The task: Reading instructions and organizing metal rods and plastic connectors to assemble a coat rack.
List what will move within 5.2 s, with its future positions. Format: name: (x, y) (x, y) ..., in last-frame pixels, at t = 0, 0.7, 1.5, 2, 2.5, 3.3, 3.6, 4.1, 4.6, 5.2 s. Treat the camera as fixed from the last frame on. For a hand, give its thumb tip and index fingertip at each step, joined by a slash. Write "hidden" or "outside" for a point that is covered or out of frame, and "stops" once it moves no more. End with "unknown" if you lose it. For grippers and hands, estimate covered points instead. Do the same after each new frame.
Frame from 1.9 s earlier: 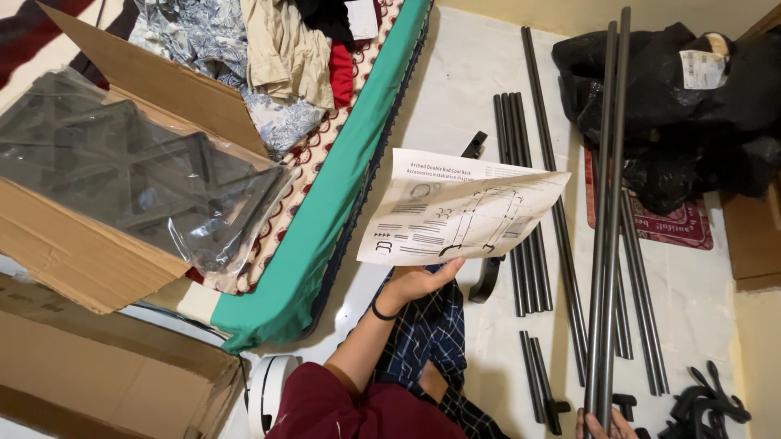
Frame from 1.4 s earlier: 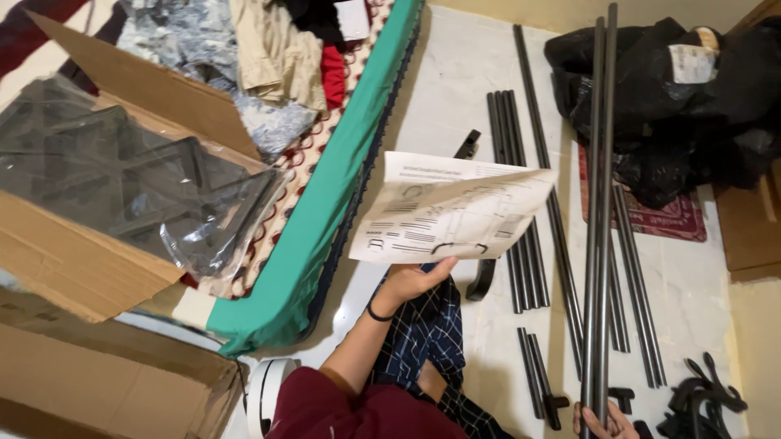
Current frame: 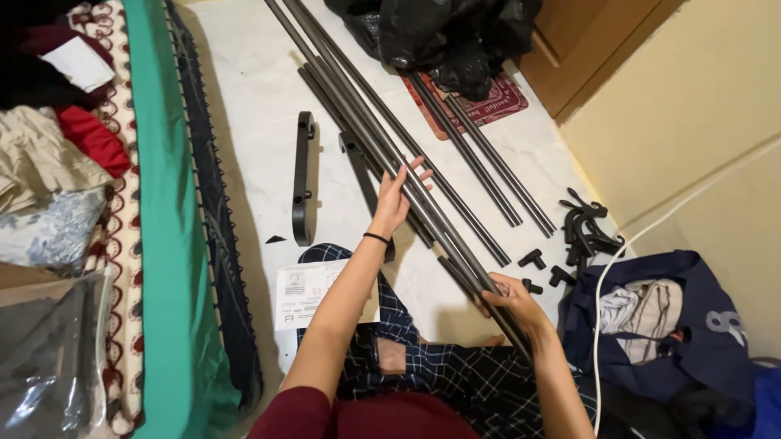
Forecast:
white instruction sheet: (320, 294) (320, 294) (320, 294) (320, 294) (320, 294) (320, 294) (320, 294) (320, 294) (320, 294) (303, 269)
long dark metal rod: (388, 171) (344, 182) (341, 182) (350, 185) (378, 196) (378, 183) (381, 187) (391, 177) (407, 139) (390, 143)
long dark metal rod: (400, 162) (470, 148) (454, 144) (434, 152) (385, 170) (385, 168) (388, 171) (398, 162) (412, 131) (397, 134)
left hand: (402, 164)/(405, 155) (357, 177)/(356, 185) (355, 180)/(355, 188) (364, 183)/(366, 186) (384, 183)/(388, 177) (397, 184)/(401, 185) (397, 187)/(401, 189) (380, 213)/(382, 206) (265, 269)/(241, 267) (285, 288)/(280, 280)
right hand: (481, 295)/(477, 292) (514, 263)/(517, 267) (508, 268)/(509, 276) (489, 277)/(494, 285) (470, 299)/(469, 304) (444, 303)/(438, 295) (446, 307)/(440, 296) (451, 293)/(446, 284) (455, 236)/(451, 229) (452, 232)/(447, 227)

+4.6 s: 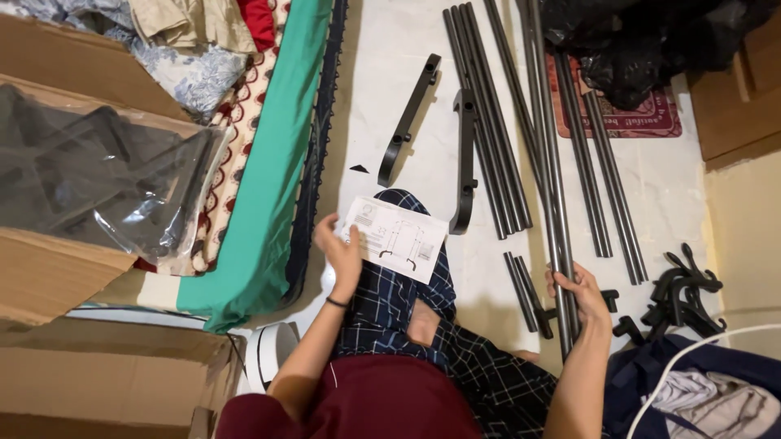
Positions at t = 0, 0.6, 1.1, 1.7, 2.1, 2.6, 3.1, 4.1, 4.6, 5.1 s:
white instruction sheet: (394, 239) (389, 242) (395, 217) (397, 205) (393, 204) (390, 208) (390, 209) (388, 204) stops
long dark metal rod: (544, 152) (523, 149) (536, 145) (542, 152) stops
long dark metal rod: (554, 146) (536, 143) (547, 138) (553, 145) stops
left hand: (354, 227)/(334, 216) (361, 250)/(358, 240) (358, 233)/(362, 218) (350, 228)/(354, 211) (343, 229)/(348, 210) (341, 230)/(349, 211) (341, 229)/(347, 207) (336, 227)/(345, 203) stops

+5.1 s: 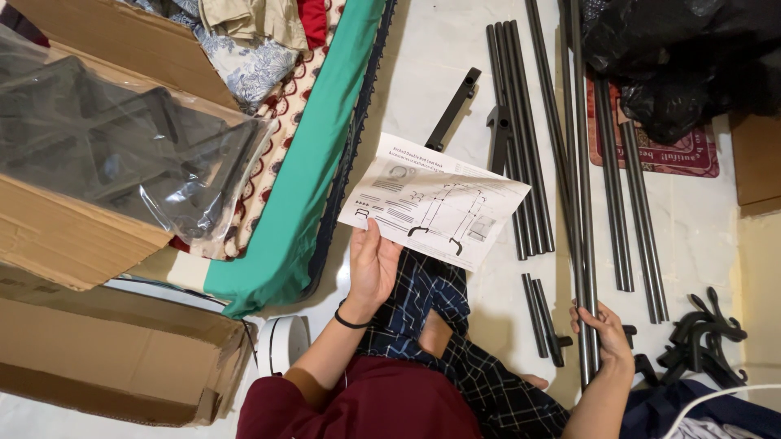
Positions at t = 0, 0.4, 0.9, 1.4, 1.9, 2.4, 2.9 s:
left hand: (371, 219)/(378, 197) (369, 220)/(377, 196) (363, 224)/(371, 196) (358, 225)/(369, 197) (358, 225)/(367, 197) (357, 226)/(366, 198) (355, 224)/(361, 196)

